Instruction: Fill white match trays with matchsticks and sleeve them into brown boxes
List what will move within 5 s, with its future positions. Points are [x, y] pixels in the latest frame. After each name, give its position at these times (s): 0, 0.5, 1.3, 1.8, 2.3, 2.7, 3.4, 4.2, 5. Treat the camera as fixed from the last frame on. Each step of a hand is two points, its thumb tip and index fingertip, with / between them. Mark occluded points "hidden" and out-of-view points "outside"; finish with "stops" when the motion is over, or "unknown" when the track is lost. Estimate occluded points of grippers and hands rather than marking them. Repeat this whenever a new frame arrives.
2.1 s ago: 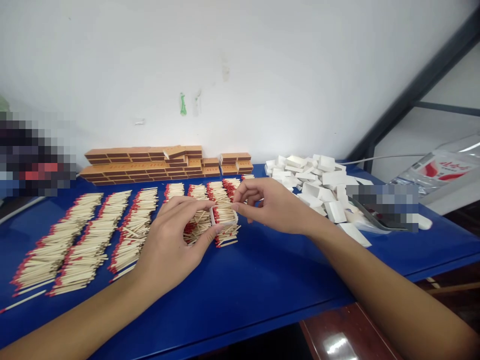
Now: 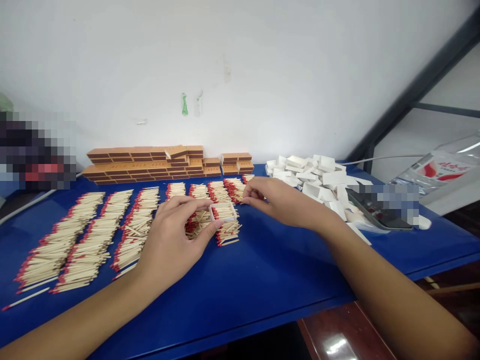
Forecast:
right hand: [244, 199]/[252, 204] [231, 211]/[235, 215] [250, 204]/[257, 209] [251, 211]/[258, 214] [247, 212]/[254, 213] [245, 204]/[251, 207] [246, 198]/[244, 201] [255, 202]/[255, 204] [259, 209]/[259, 212]

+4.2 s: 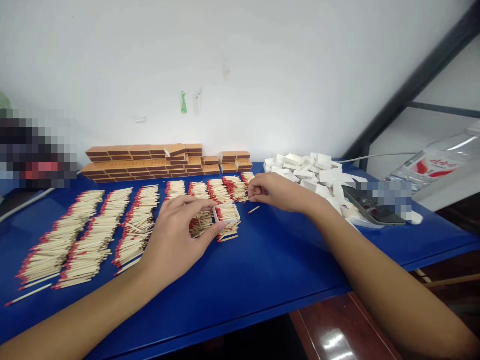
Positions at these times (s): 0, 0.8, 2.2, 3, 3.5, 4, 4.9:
white match tray: [227, 213] [227, 213] [227, 215] [230, 218] [232, 218] [231, 218] [248, 261]
left hand: [223, 222]/[216, 207] [223, 222]/[217, 206] [223, 221]/[217, 207] [224, 225]/[222, 208] [224, 225]/[224, 208] [225, 225]/[224, 207] [241, 274]/[237, 256]
right hand: [254, 200]/[254, 201] [258, 206]/[259, 209] [234, 218]/[235, 218] [232, 217]/[236, 216] [231, 214]/[237, 213] [233, 210]/[237, 210] [273, 180]/[278, 173]

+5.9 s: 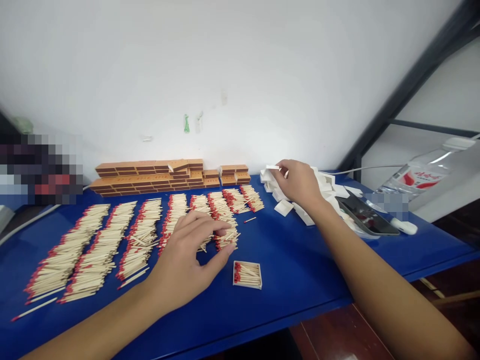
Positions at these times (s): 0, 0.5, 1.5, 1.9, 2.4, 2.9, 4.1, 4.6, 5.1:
white match tray: [273, 170] [222, 219] [223, 223] [224, 224] [224, 225] stops
red-tipped matchstick: [250, 220] [250, 220] [250, 220] [250, 220] [250, 220] [253, 217] [226, 231] stops
left hand: [229, 244]/[232, 231] [220, 230]/[219, 213] [221, 233]/[218, 217] [223, 234]/[219, 215] [223, 234]/[218, 217] [223, 236]/[220, 220] [225, 235]/[221, 222] stops
right hand: [273, 170]/[275, 175] [218, 216]/[242, 233] [267, 213]/[267, 212] [265, 213]/[266, 213] [259, 217]/[262, 219] [255, 220]/[260, 220] [249, 210]/[248, 213] [247, 211]/[249, 214] [251, 214]/[250, 215]

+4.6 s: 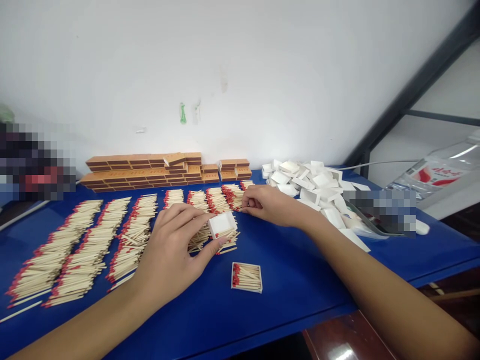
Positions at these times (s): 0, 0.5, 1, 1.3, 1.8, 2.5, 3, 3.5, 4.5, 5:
red-tipped matchstick: hidden [245, 211] [244, 213] [243, 214] [245, 217] [245, 217] [244, 219] [224, 231] hidden hidden
right hand: [246, 208]/[249, 211] [251, 211]/[249, 212] [250, 209]/[254, 212] [249, 212]/[253, 214] [248, 203]/[240, 197] [247, 214]/[250, 215] [248, 216]/[251, 219] [226, 230]/[227, 232] [233, 212]/[236, 214] [249, 205]/[249, 207]

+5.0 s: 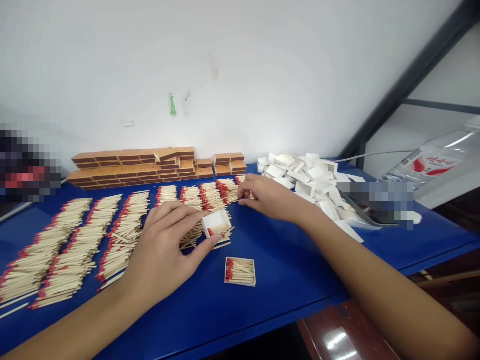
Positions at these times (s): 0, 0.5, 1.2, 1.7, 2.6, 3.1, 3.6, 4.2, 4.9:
red-tipped matchstick: [239, 201] [237, 202] [215, 222] hidden hidden hidden hidden hidden hidden
right hand: [244, 200]/[244, 202] [241, 203]/[239, 205] [217, 220]/[222, 222] [238, 204]/[238, 206] [242, 205]/[244, 208] [243, 203]/[241, 205] [238, 198]/[240, 201] [239, 199]/[238, 199] [224, 211]/[228, 212]

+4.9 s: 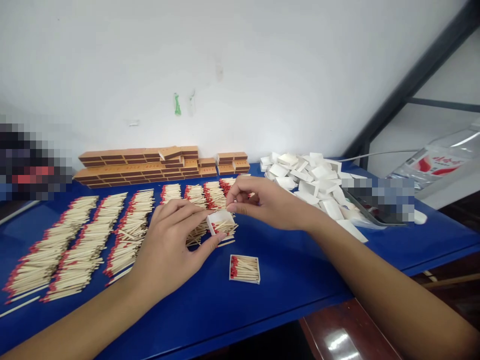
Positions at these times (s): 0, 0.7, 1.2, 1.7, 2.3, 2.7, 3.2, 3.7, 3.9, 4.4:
white match tray: [221, 224] [219, 220] [218, 220] [219, 224] [219, 222] [218, 222] [219, 221] [216, 214] [217, 218] [218, 220]
red-tipped matchstick: hidden [234, 252] [241, 246] [222, 221] hidden hidden hidden hidden hidden hidden
right hand: [228, 208]/[232, 210] [240, 240]/[248, 237] [250, 247]/[250, 248] [228, 219]/[230, 221] [232, 223]/[235, 229] [228, 221]/[233, 225] [229, 221]/[234, 227] [246, 206]/[244, 204] [245, 206]/[248, 209] [231, 205]/[238, 210]

